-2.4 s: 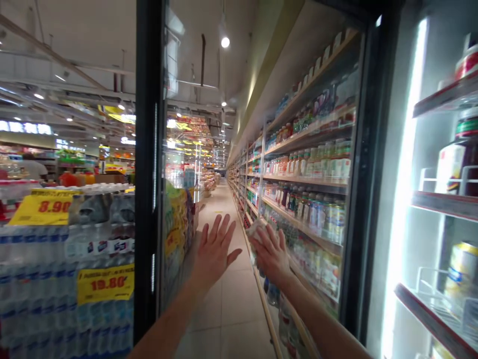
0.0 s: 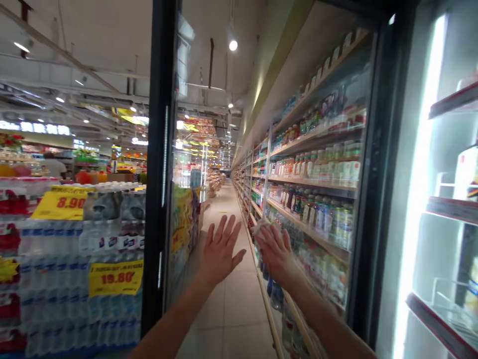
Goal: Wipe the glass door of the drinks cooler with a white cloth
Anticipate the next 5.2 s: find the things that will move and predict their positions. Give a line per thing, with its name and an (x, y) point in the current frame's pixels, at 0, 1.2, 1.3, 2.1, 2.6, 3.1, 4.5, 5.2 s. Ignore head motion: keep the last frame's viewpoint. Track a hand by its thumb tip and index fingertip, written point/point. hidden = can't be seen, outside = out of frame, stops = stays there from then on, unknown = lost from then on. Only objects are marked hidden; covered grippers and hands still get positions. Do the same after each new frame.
white cloth: (265, 232) (269, 241) (263, 209) (261, 192) (213, 170) (245, 242) (266, 196) (280, 198)
left hand: (246, 248)/(242, 222) (260, 246)/(276, 233) (259, 227)/(272, 211) (250, 215)/(267, 205) (215, 198)/(226, 182) (228, 239)/(248, 231) (256, 212)/(270, 201) (271, 214)/(284, 205)
right hand: (276, 243)/(267, 228) (289, 227)/(293, 210) stops

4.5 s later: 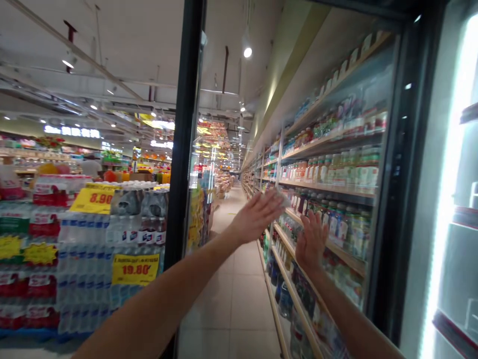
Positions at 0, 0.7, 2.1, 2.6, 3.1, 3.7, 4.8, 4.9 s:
white cloth: (278, 199) (291, 202) (238, 201) (257, 224) (224, 160) (273, 189) (297, 200) (340, 202)
left hand: (268, 215)/(282, 204) (283, 218)/(295, 209) (235, 237)/(248, 226) (246, 228)/(258, 215) (238, 192)/(245, 174) (266, 205)/(281, 190) (247, 208)/(247, 188) (247, 208)/(247, 188)
right hand: (300, 233)/(302, 216) (301, 234)/(306, 216) (302, 234)/(303, 217) (302, 234)/(303, 217) (302, 235)/(303, 217) (303, 231)/(307, 211) (296, 213)/(290, 199) (321, 206)/(322, 190)

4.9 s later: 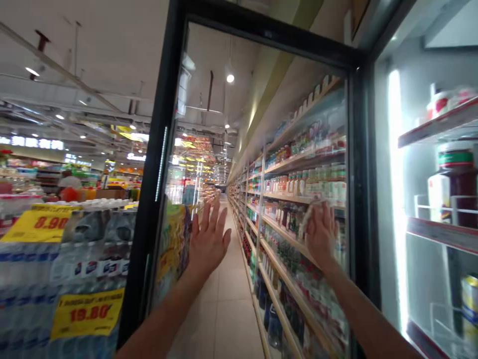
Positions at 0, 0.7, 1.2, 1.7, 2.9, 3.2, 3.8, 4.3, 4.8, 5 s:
white cloth: (315, 217) (288, 192) (280, 191) (252, 239) (316, 268) (267, 276) (321, 283) (307, 289) (268, 303) (322, 303)
left hand: (226, 230)/(225, 209) (226, 229)/(225, 208) (227, 229)/(226, 209) (226, 229)/(226, 209) (250, 282)/(244, 254) (248, 283)/(242, 254) (245, 308)/(242, 271) (246, 312)/(241, 270) (236, 318)/(235, 279) (236, 316)/(236, 278)
right hand: (299, 222)/(299, 207) (286, 205)/(283, 191) (281, 200)/(278, 186) (263, 248)/(257, 234) (303, 282)/(300, 264) (277, 287)/(269, 268) (299, 293)/(296, 271) (296, 306)/(295, 284) (281, 321)/(271, 299) (303, 319)/(300, 296)

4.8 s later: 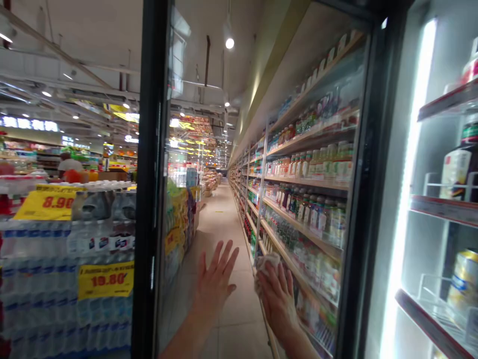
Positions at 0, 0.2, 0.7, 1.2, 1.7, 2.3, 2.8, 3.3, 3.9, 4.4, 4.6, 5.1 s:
white cloth: (268, 270) (318, 272) (294, 248) (278, 244) (323, 228) (288, 214) (310, 188) (305, 153) (203, 143) (173, 257) (185, 240) (238, 257)
left hand: (239, 282)/(238, 250) (238, 280)/(239, 249) (238, 280)/(237, 248) (238, 281)/(238, 249) (238, 279)/(238, 249) (237, 280)/(238, 248) (222, 247)/(223, 222) (206, 219)/(196, 194) (184, 234)/(185, 208) (155, 273)/(153, 239) (163, 280)/(169, 247) (182, 288)/(183, 253)
right hand: (279, 285)/(270, 267) (299, 284)/(298, 266) (288, 261)/(286, 243) (283, 254)/(275, 239) (302, 242)/(305, 224) (286, 227)/(280, 213) (299, 201)/(296, 188) (281, 168)/(280, 154) (197, 161)/(188, 149) (178, 270)/(164, 262) (187, 267)/(176, 254) (233, 272)/(230, 256)

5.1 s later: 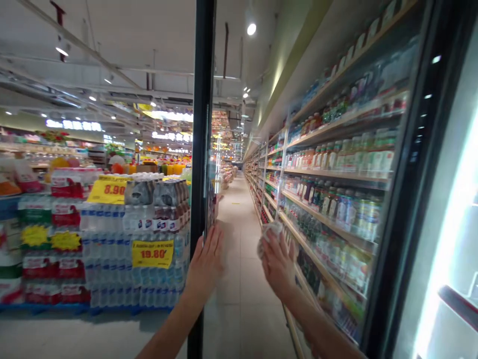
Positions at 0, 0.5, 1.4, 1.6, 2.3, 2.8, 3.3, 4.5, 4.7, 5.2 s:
white cloth: (270, 238) (283, 241) (329, 243) (313, 242) (325, 238) (308, 237) (334, 234) (341, 226) (303, 226) (322, 217)
left hand: (223, 259)/(223, 231) (255, 260)/(252, 229) (257, 258)/(254, 229) (253, 255)/(253, 228) (255, 256)/(252, 228) (257, 256)/(253, 228) (257, 256)/(253, 228) (252, 255)/(253, 228) stops
right hand: (267, 251)/(263, 237) (287, 253)/(282, 237) (316, 256)/(313, 239) (314, 255)/(314, 238) (315, 246)/(318, 230) (310, 248)/(307, 231) (319, 241)/(319, 224) (320, 233)/(322, 216) (309, 238)/(305, 221) (312, 231)/(306, 217)

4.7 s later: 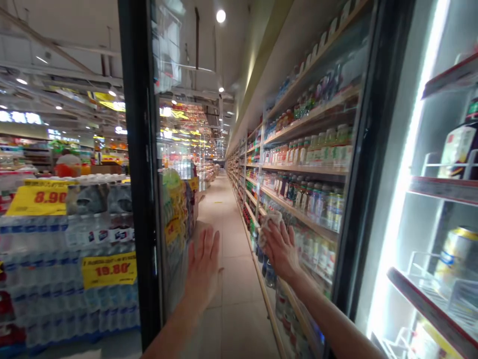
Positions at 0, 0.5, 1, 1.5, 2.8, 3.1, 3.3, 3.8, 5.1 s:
white cloth: (272, 226) (290, 215) (288, 203) (285, 197) (223, 169) (255, 206) (215, 137) (267, 166) (200, 115)
left hand: (221, 263)/(218, 233) (219, 260)/(219, 232) (231, 234)/(231, 202) (235, 230)/(229, 199) (223, 187)/(227, 170) (236, 198)/(243, 184) (232, 170)/(236, 151) (255, 175)/(266, 162) (216, 153)/(219, 133)
right hand: (278, 238)/(273, 221) (280, 231)/(274, 216) (286, 220)/(282, 205) (275, 218)/(269, 203) (286, 205)/(285, 188) stops

